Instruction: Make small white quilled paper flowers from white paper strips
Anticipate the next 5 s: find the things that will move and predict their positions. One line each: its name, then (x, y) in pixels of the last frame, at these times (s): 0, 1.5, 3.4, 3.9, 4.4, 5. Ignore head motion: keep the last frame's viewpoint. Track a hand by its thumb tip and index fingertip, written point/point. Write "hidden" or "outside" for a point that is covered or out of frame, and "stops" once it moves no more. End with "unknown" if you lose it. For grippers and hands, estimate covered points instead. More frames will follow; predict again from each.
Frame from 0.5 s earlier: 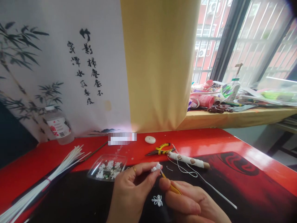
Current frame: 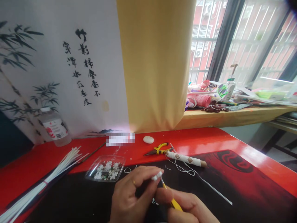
white quilled paper flower: (157, 177) (152, 165) hidden hidden (145, 155) (158, 169)
yellow tweezers: hidden (161, 169) (163, 188) (168, 185) (172, 183) (175, 165)
left hand: (157, 177)/(161, 173) (157, 166)/(155, 165) unknown

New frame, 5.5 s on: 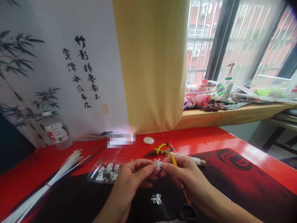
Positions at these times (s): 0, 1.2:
white quilled paper flower: (158, 164) (156, 176)
left hand: (156, 163)/(157, 166) (159, 173)/(158, 169)
right hand: (161, 161)/(161, 171) (160, 174)/(161, 181)

